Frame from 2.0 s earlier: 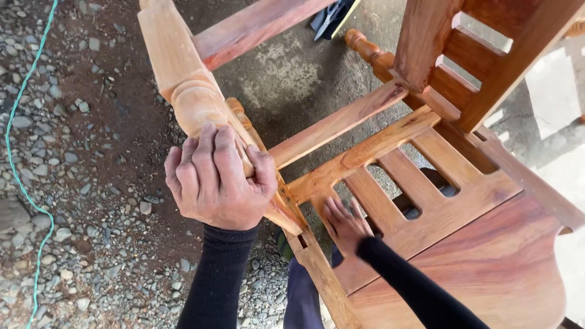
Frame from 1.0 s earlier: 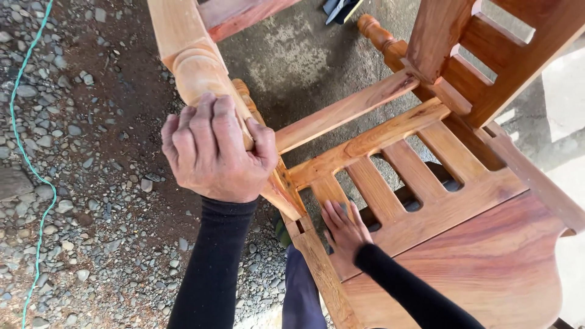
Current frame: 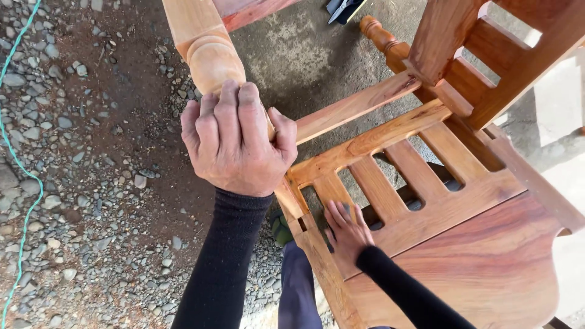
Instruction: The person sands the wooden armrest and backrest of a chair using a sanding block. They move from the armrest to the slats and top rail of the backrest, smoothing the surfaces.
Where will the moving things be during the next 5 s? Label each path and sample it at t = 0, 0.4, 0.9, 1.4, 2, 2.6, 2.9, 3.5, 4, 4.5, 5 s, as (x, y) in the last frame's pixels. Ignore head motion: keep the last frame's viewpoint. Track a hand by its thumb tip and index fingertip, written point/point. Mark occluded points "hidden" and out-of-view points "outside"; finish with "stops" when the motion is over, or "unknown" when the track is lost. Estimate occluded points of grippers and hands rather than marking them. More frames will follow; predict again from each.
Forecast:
folded gray sandpaper: (346, 210) (352, 189) (356, 195) (409, 198) hidden hidden hidden (388, 187) (394, 196) (402, 201) (407, 208)
left hand: (263, 106)/(243, 80) (270, 108)/(254, 84) (309, 158)/(277, 127) (323, 261)/(306, 260) (320, 261)/(305, 263) (328, 262)/(312, 263) (328, 264)/(311, 266) (330, 262)/(315, 267) stops
right hand: (328, 227)/(328, 206) (335, 208)/(337, 191) (342, 206)/(343, 189) (389, 215)/(390, 194) (362, 180)/(363, 161) (367, 178)/(369, 161) (389, 210)/(388, 192) (367, 210)/(368, 186) (371, 220)/(372, 195) (382, 222)/(380, 199) (386, 225)/(385, 202)

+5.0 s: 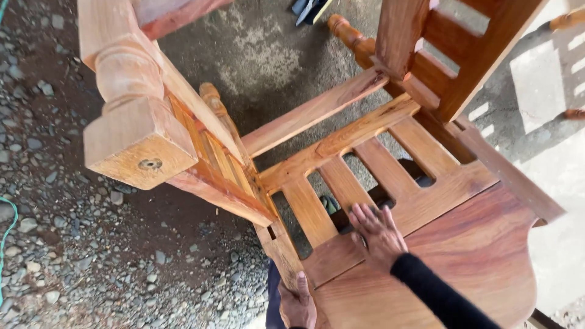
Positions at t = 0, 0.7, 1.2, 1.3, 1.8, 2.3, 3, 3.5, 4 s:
left hand: (300, 275)/(286, 275) (302, 273)/(286, 274) (301, 276)/(285, 275) (299, 276)/(269, 274) (347, 232)/(319, 214) (338, 215)/(305, 197) (336, 216)/(303, 198) stops
right hand: (353, 232)/(351, 209) (337, 186)/(337, 168) (336, 191)/(336, 174) (333, 189)/(335, 172) (336, 186)/(338, 167) (333, 179)/(340, 163) (374, 222)/(369, 203) (365, 170)/(362, 151) (365, 175)/(358, 154)

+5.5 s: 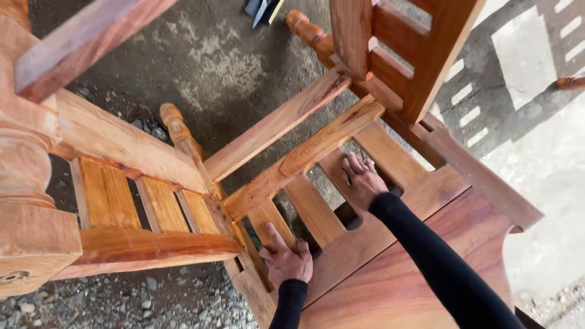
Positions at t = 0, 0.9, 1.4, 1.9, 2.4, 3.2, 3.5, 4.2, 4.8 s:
folded gray sandpaper: hidden hidden hidden hidden hidden hidden hidden (427, 246) (436, 226)
left hand: (301, 241)/(265, 225) (302, 243)/(266, 226) (301, 242)/(263, 226) (303, 243)/(265, 225) (303, 244)/(265, 226) (304, 246)/(266, 228) (304, 247)/(266, 227) (428, 274)/(408, 243) (424, 237)/(420, 225)
right hand: (349, 186)/(347, 162) (355, 216)/(348, 195) (368, 218)/(366, 195) (364, 200)/(361, 181) (359, 193)/(357, 173) (341, 187)/(339, 167) (358, 233)/(352, 208) (442, 248)/(426, 245) (444, 211)/(429, 207)

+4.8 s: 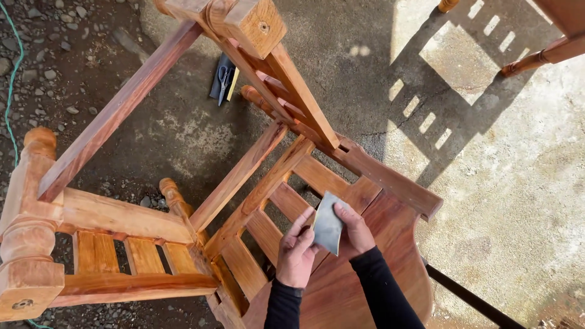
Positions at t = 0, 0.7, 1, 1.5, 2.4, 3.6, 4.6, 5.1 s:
folded gray sandpaper: (329, 223) (349, 197) (316, 170) (307, 167) (320, 170) (358, 188) (354, 213) (286, 201)
left hand: (315, 233)/(314, 224) (355, 205)/(344, 193) (322, 175)/(314, 168) (312, 172)/(304, 169) (327, 174)/(322, 172) (359, 197)/(354, 183) (336, 210)/(333, 187) (295, 209)/(294, 201)
right hand: (335, 209)/(327, 209) (396, 203)/(423, 183) (397, 201)/(422, 183) (399, 201)/(423, 181) (398, 201)/(421, 182) (398, 195)/(421, 177) (375, 181)/(331, 172) (363, 175)/(359, 164)

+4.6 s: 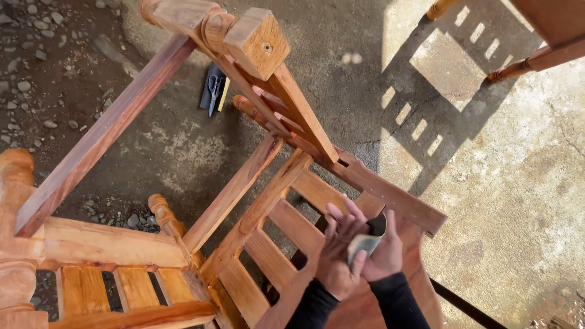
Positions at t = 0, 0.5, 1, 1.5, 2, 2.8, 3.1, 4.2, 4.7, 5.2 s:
folded gray sandpaper: (367, 239) (293, 226) (311, 200) (316, 188) (319, 179) (350, 197) (318, 175) (346, 211) (351, 215) (356, 211)
left hand: (350, 237)/(344, 213) (304, 235)/(300, 224) (316, 207)/(311, 193) (321, 192)/(314, 185) (320, 180)/(318, 174) (343, 192)/(341, 191) (325, 183)/(322, 175) (341, 208)/(339, 197) (351, 218)/(353, 204) (357, 213)/(355, 201)
right hand: (386, 204)/(339, 195) (372, 197)/(365, 183) (411, 214)/(435, 198) (402, 237)/(451, 237) (400, 237)/(450, 240) (397, 236)/(449, 237) (400, 237)/(450, 236) (397, 233)/(449, 234) (398, 240)/(449, 241) (397, 233)/(445, 233)

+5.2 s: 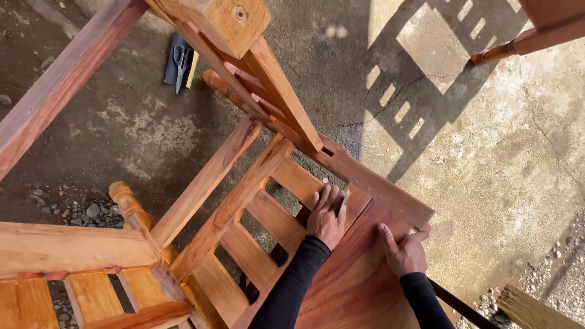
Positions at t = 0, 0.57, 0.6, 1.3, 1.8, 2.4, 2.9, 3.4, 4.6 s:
folded gray sandpaper: (342, 201) (325, 235) (327, 231) (307, 196) (303, 191) (329, 204) (320, 202) (334, 204) (337, 216)
left hand: (342, 203)/(341, 190) (329, 237)/(329, 220) (329, 235)/(329, 218) (312, 197)/(302, 184) (304, 190)/(292, 181) (330, 210)/(316, 192) (320, 202)/(312, 189) (330, 205)/(323, 191) (337, 221)/(326, 204)

